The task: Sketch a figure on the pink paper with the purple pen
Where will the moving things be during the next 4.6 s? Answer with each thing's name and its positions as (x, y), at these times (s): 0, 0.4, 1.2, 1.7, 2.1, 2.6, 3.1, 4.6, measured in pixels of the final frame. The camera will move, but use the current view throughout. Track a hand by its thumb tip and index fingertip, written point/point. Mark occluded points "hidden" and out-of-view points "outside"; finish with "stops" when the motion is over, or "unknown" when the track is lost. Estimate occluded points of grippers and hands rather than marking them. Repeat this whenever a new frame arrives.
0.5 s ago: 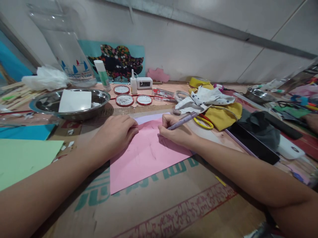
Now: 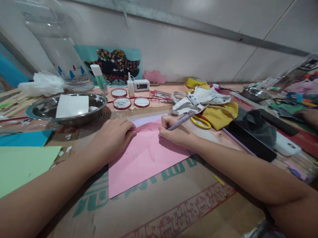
purple pen: (179, 122) (181, 120) (181, 120) (187, 120) (193, 121) (197, 120) (196, 115) (175, 136)
pink paper sheet: (146, 156) (146, 157) (147, 156) (150, 149) (148, 142) (150, 135) (150, 138) (150, 146)
small gray eraser: (174, 114) (174, 114) (174, 114) hidden hidden hidden hidden (154, 131)
left hand: (136, 131)/(134, 133) (135, 131)/(133, 133) (135, 131)/(133, 133) (134, 128)/(132, 132) (130, 123)/(129, 124) (120, 114)/(123, 114) (123, 118)/(125, 119) (150, 155)/(144, 128)

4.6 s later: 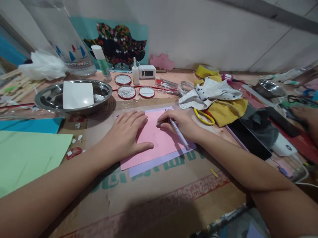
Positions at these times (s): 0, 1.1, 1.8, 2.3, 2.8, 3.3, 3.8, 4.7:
purple pen: (178, 132) (180, 137) (177, 137) (179, 136) (181, 135) (182, 134) (203, 106) (186, 123)
small gray eraser: (159, 126) (164, 130) (162, 129) (161, 129) (167, 127) (166, 126) hidden hidden
left hand: (153, 147)/(148, 120) (152, 145)/(148, 121) (151, 145)/(147, 120) (150, 144)/(147, 120) (150, 144)/(147, 120) (150, 144)/(147, 120) (148, 142)/(145, 121) (150, 144)/(145, 119)
right hand: (159, 124)/(158, 123) (167, 125)/(161, 129) (166, 125)/(160, 128) (167, 124)/(161, 128) (173, 120)/(166, 124) (173, 120)/(167, 124) (174, 100)/(160, 112) (159, 123)/(169, 125)

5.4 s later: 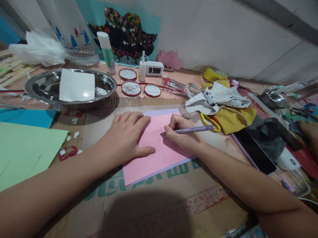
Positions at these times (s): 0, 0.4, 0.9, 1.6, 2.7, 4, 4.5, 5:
purple pen: (190, 130) (189, 130) (190, 130) (189, 130) (190, 128) (192, 127) (194, 126) (201, 125)
right hand: (163, 127)/(173, 130) (162, 128)/(173, 130) (164, 127)/(174, 130) (163, 128)/(174, 131) (166, 125)/(175, 129) (169, 124)/(178, 128) (172, 124)/(180, 128) (176, 122)/(184, 125)

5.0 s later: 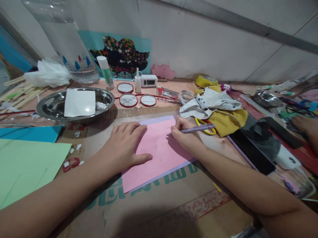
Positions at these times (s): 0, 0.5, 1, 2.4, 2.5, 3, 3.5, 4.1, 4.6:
purple pen: (193, 130) (189, 130) (199, 121) (191, 131) (192, 130) (189, 131) (189, 131) (191, 130) (193, 128)
right hand: (170, 128)/(178, 131) (168, 130)/(175, 133) (173, 117)/(180, 122) (167, 131)/(176, 134) (169, 130)/(177, 133) (166, 132)/(175, 134) (166, 132)/(176, 134) (169, 130)/(177, 133) (171, 129)/(178, 131)

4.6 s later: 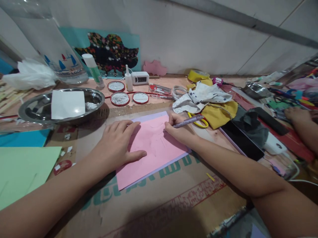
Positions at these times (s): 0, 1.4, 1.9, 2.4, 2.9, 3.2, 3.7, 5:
purple pen: (185, 122) (183, 120) (178, 137) (174, 143) (178, 144) (174, 147) (186, 127) hidden
small gray eraser: hidden (169, 121) (160, 133) (158, 136) (159, 136) (156, 138) (167, 120) (170, 112)
right hand: (164, 124)/(171, 126) (168, 118)/(172, 117) (163, 133)/(160, 131) (164, 132)/(157, 135) (163, 132)/(159, 135) (162, 133)/(157, 137) (170, 122)/(167, 120) unknown

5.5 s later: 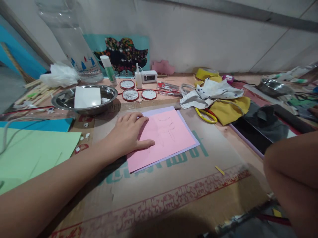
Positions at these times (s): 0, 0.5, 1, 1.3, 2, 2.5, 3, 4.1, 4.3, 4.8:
purple pen: hidden (227, 77) (198, 112) (201, 109) (189, 122) (186, 123) (186, 124) (181, 111) (194, 111) (189, 116)
small gray eraser: (177, 107) (177, 107) (177, 107) (177, 107) (172, 123) (171, 124) (169, 122) (173, 101) stops

